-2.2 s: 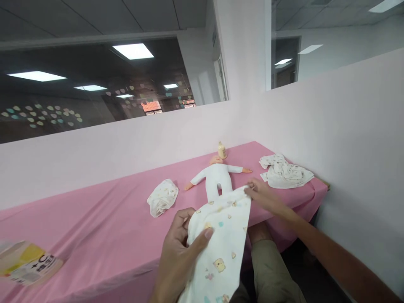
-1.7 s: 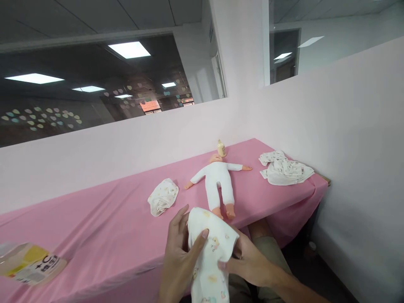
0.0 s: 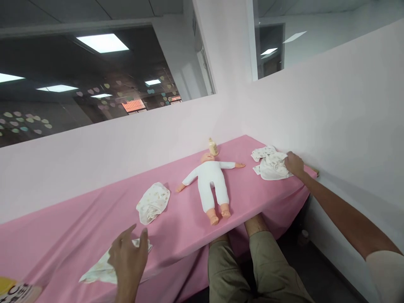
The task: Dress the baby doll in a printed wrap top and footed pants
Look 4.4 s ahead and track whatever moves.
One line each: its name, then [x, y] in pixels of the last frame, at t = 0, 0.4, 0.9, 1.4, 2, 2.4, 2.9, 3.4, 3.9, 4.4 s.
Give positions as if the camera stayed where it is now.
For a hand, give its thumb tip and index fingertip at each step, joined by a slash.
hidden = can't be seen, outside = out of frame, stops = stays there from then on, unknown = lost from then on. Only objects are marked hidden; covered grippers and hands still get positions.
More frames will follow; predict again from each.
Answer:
white printed baby wrap top: [275, 167] [245, 175] [217, 175] [250, 204] [223, 191] [207, 230] [221, 229] [236, 246] [206, 246] [185, 269]
left hand: [144, 227]/[137, 224] [238, 176]/[229, 162] [207, 151]/[204, 157] [225, 173]/[220, 161] [164, 158]/[165, 167] [201, 153]/[199, 163] [215, 154]/[209, 165] [231, 213]/[229, 212] [192, 216]/[193, 220] [144, 246]/[146, 245]
right hand: [287, 158]/[285, 156] [218, 144]/[214, 139] [220, 210]/[209, 193] [225, 150]/[220, 147] [245, 147]/[245, 152] [213, 203]/[198, 204] [208, 198]/[204, 205] [228, 186]/[217, 182] [244, 177]/[240, 183] [247, 204]/[247, 206]

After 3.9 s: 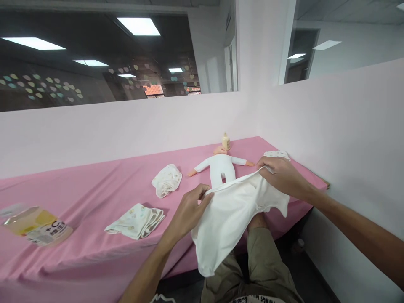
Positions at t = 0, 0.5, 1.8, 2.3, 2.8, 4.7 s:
white printed baby wrap top: [232, 214] [231, 220] hidden [213, 187] [208, 188] [196, 197]
baby doll with white body: [222, 167] [222, 167] hidden hidden [250, 157] [218, 181]
left hand: [213, 193]/[211, 198] [172, 208]/[171, 209] unknown
right hand: [264, 169]/[259, 174] [266, 192]/[264, 193] unknown

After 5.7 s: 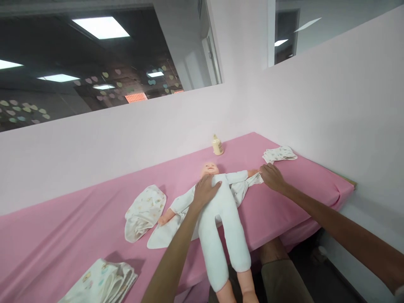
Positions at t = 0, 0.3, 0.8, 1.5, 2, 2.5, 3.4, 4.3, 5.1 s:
white printed baby wrap top: [197, 219] [196, 216] [194, 222] [186, 227] [185, 220] [177, 220] [192, 220] [235, 194] [248, 191]
baby doll with white body: [218, 200] [218, 201] [218, 201] [222, 198] [222, 198] [223, 198] [224, 203] [222, 198] [227, 200]
left hand: [219, 182]/[215, 175] [219, 182]/[215, 176] [197, 191]/[198, 188] [179, 198]/[174, 205] [169, 197]/[165, 199] [157, 194]/[159, 191] [203, 202]/[208, 200] [246, 175]/[243, 172] [249, 175]/[247, 172]
right hand: [264, 174]/[262, 177] [257, 176]/[257, 172] [264, 174]/[261, 166] [186, 212]/[180, 200] [183, 200]/[183, 193] [187, 196]/[190, 190] [206, 181]/[205, 181] [261, 181]/[266, 182] [271, 164]/[273, 162]

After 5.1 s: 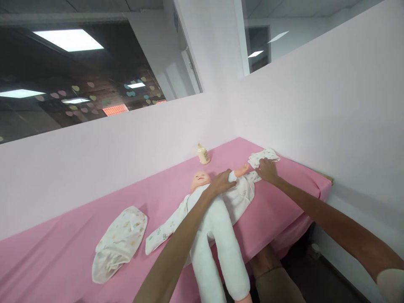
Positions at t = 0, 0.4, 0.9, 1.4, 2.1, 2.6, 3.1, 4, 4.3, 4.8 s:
white printed baby wrap top: [237, 199] [238, 200] [239, 201] [229, 191] [227, 200] [221, 201] [206, 219] [211, 213] stops
left hand: [234, 183]/[233, 180] [247, 179]/[244, 177] [245, 184]/[241, 184] unknown

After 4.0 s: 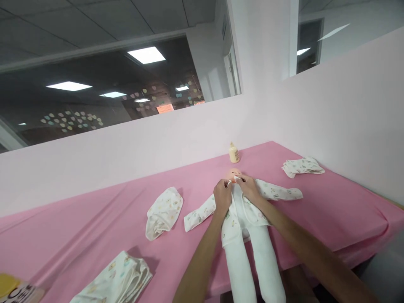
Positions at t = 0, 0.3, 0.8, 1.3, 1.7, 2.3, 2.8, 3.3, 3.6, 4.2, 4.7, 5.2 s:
left hand: [229, 183]/[231, 185] [229, 183]/[232, 184] [231, 184]/[233, 186] [231, 185]/[233, 188] [230, 187]/[234, 190] [229, 185]/[230, 192] [229, 184]/[231, 188] [229, 197]/[228, 201] [227, 193]/[230, 198] [231, 198]/[235, 198] [232, 198]/[237, 199] [233, 197]/[237, 203]
right hand: [237, 178]/[238, 185] [237, 179]/[237, 185] [237, 179]/[235, 182] [235, 181]/[231, 183] [234, 185]/[229, 187] [234, 189]/[226, 193] [235, 190]/[228, 187] [243, 193]/[241, 194] [242, 191]/[240, 194] [240, 194]/[235, 192] [240, 194]/[235, 193] [241, 199]/[232, 195]

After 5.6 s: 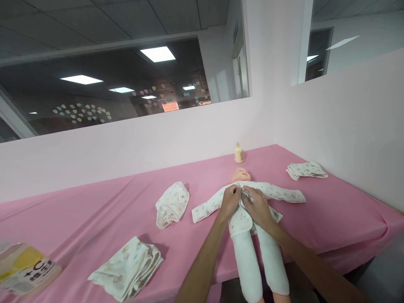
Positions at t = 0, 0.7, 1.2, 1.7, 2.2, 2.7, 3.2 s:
white printed baby wrap top: [245, 207] [246, 200] [247, 199] stops
left hand: [241, 188]/[243, 194] [239, 200]/[241, 206] [243, 205]/[244, 210] [247, 202]/[248, 207] [245, 205]/[248, 211] stops
right hand: [247, 196]/[242, 187] [250, 202]/[250, 200] [255, 203]/[251, 206] [254, 201]/[251, 204] [254, 207]/[249, 210] [255, 208]/[249, 212] [255, 212]/[246, 209]

